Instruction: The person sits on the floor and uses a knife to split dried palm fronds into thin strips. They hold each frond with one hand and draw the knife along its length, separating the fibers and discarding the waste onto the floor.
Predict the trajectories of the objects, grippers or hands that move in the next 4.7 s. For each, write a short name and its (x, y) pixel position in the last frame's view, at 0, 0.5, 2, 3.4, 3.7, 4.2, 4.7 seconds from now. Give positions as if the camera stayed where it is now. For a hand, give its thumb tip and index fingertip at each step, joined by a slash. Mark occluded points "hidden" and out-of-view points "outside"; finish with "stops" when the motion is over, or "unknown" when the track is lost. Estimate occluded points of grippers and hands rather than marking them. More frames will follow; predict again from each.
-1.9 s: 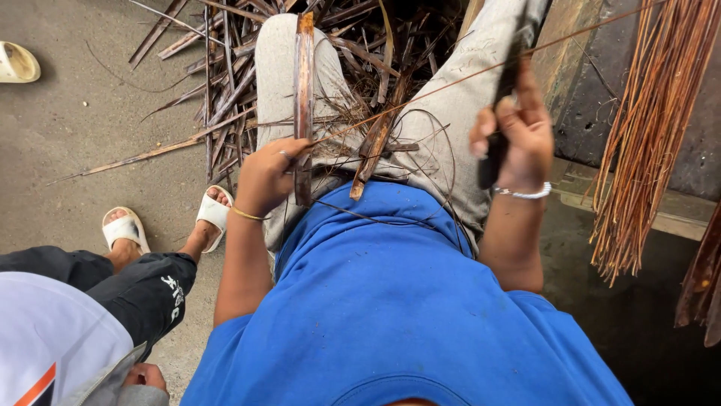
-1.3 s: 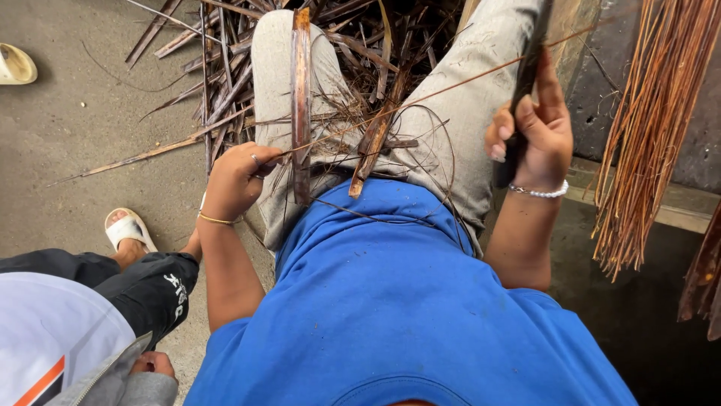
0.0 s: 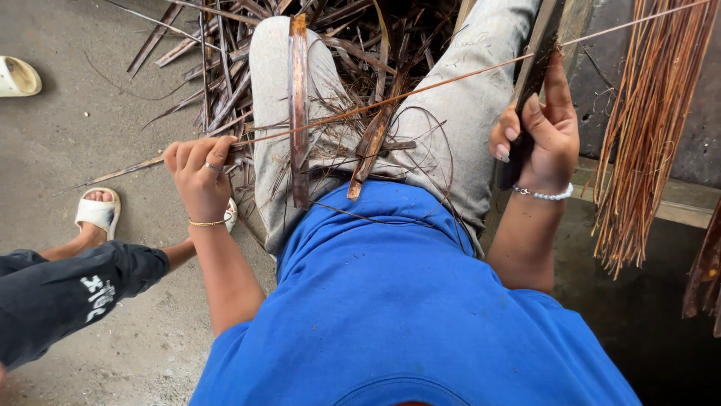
dark-bladed knife: (530, 90) (598, 97) (476, 124) (404, 151) (403, 149) (431, 84) (359, 158)
thin palm frond rib with leaf remnant: (467, 76) (455, 87) (455, 113) (429, 121) (427, 119) (402, 111) (345, 152)
left hand: (212, 149)/(232, 136) (161, 157)/(173, 157) (390, 135)/(406, 125) (376, 150)/(389, 136) (377, 154)/(385, 138) (350, 163)/(362, 161) (340, 160)/(348, 162)
right hand: (530, 103)/(556, 55) (598, 99)/(643, 58) (474, 138)/(479, 88) (410, 163)/(391, 128) (407, 160)/(386, 120) (433, 97)/(425, 84) (365, 163)/(341, 128)

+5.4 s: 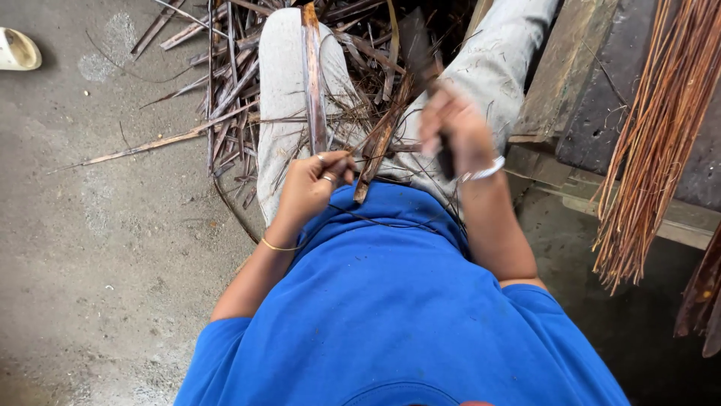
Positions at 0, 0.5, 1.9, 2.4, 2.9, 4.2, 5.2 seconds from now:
dark-bladed knife: (428, 90) (442, 60) (445, 73) (392, 117) (375, 147) (385, 196) (400, 130)
thin palm frond rib with leaf remnant: (377, 130) (549, 194) hidden hidden hidden hidden hidden
long brown dried palm frond: hidden hidden hidden (383, 36) (451, 64) (431, 80) (441, 90)
left hand: (345, 162)/(355, 164) (521, 172)/(536, 155) (355, 110)/(359, 100) (350, 109)/(354, 99) (359, 134)/(368, 147) (354, 197)/(346, 196) (348, 163)/(341, 189)
right hand: (432, 104)/(425, 71) (446, 72)/(448, 46) (445, 71)/(446, 46) (394, 127)/(385, 80) (384, 157)/(361, 121) (403, 202)/(381, 177) (408, 145)/(396, 127)

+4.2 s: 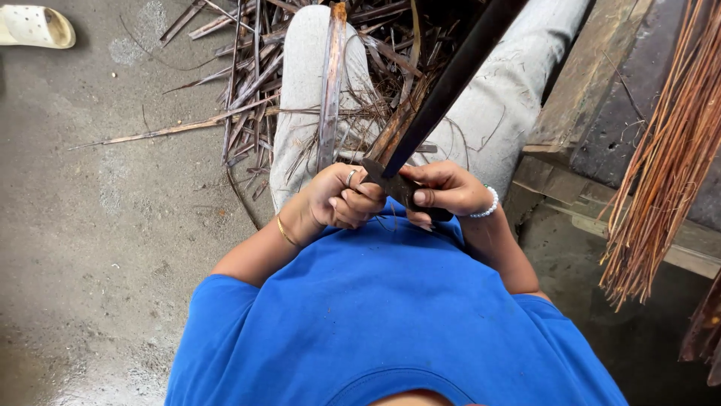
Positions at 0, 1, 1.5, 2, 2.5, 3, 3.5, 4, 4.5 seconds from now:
dark-bladed knife: (401, 189) (421, 126) (445, 102) (424, 114) (574, 91) (497, 100) (563, 92) (407, 144) (420, 135)
long brown dried palm frond: (456, 79) (465, 90) (472, 83) (488, 71) (399, 98) (442, 44) (512, 92) (474, 83) (463, 76)
left hand: (370, 189)/(362, 188) (366, 156)/(357, 180) (271, 109)/(275, 108) (394, 135)/(388, 141) (251, 121)/(255, 130) (328, 54)/(370, 14) (356, 138)/(372, 126) (383, 150)/(394, 132) (381, 149)/(397, 137)
right hand: (417, 197)/(398, 170) (428, 142)/(417, 123) (448, 116)/(440, 98) (426, 128)/(420, 106) (587, 77)/(619, 49) (490, 117)/(518, 68) (560, 102)/(594, 61) (414, 159)/(409, 114) (424, 146)/(422, 100)

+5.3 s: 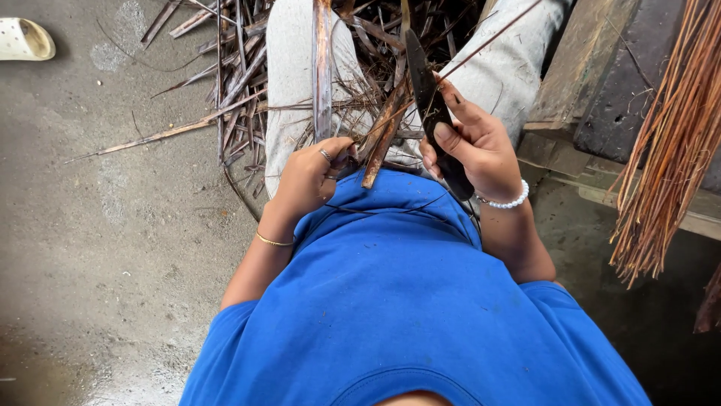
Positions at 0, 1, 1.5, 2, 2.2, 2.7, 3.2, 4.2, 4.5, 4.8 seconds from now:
dark-bladed knife: (434, 115) (526, 88) (652, 115) (392, 150) (390, 151) (403, 140) (428, 132) (527, 104) (444, 136) (519, 106)
long brown dried palm frond: (462, 62) (440, 85) (334, 91) (416, 97) (478, 72) (487, 73) (497, 75) (473, 97) (496, 100) (479, 87)
left hand: (323, 178)/(350, 148) (236, 184)/(249, 171) (195, 204)/(201, 189) (357, 124)/(366, 98) (374, 140)/(381, 119) (361, 141)/(372, 121) (326, 153)/(348, 132) (276, 151)/(282, 153) (279, 146)/(283, 142) (256, 143)/(262, 145)
right hand: (436, 131)/(432, 88) (524, 95)/(557, 43) (704, 72)/(674, 94) (400, 165)/(398, 105) (395, 164)/(386, 112) (410, 151)/(404, 103) (434, 152)/(442, 95) (523, 126)/(554, 68) (452, 154)/(456, 90) (521, 115)/(543, 58)

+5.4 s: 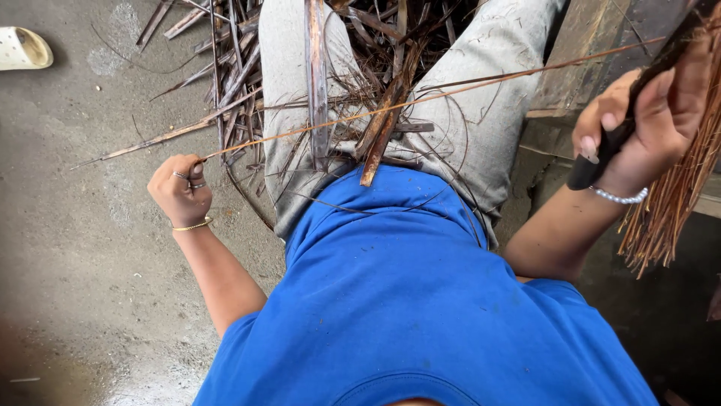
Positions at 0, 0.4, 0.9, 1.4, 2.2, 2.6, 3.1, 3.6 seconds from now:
dark-bladed knife: (636, 96) (672, 123) (547, 93) (506, 112) (573, 87) (680, 130) (395, 156) (466, 109)
long brown dried palm frond: (439, 95) (462, 89) (479, 101) (401, 92) (445, 87) (418, 102) (210, 120) (316, 113)
left hand: (188, 158)/(202, 163) (199, 152)/(212, 162) (236, 147)/(245, 150) (225, 150)/(235, 160) (214, 157)/(221, 163) (193, 180)/(206, 172) (308, 121)/(307, 108) (386, 161)/(385, 147)
right hand: (661, 79)/(699, 31) outside/(684, 105) (546, 121)/(569, 64) (511, 137)/(524, 58) (576, 92)/(601, 31) outside (407, 175)/(409, 98) (469, 127)/(443, 90)

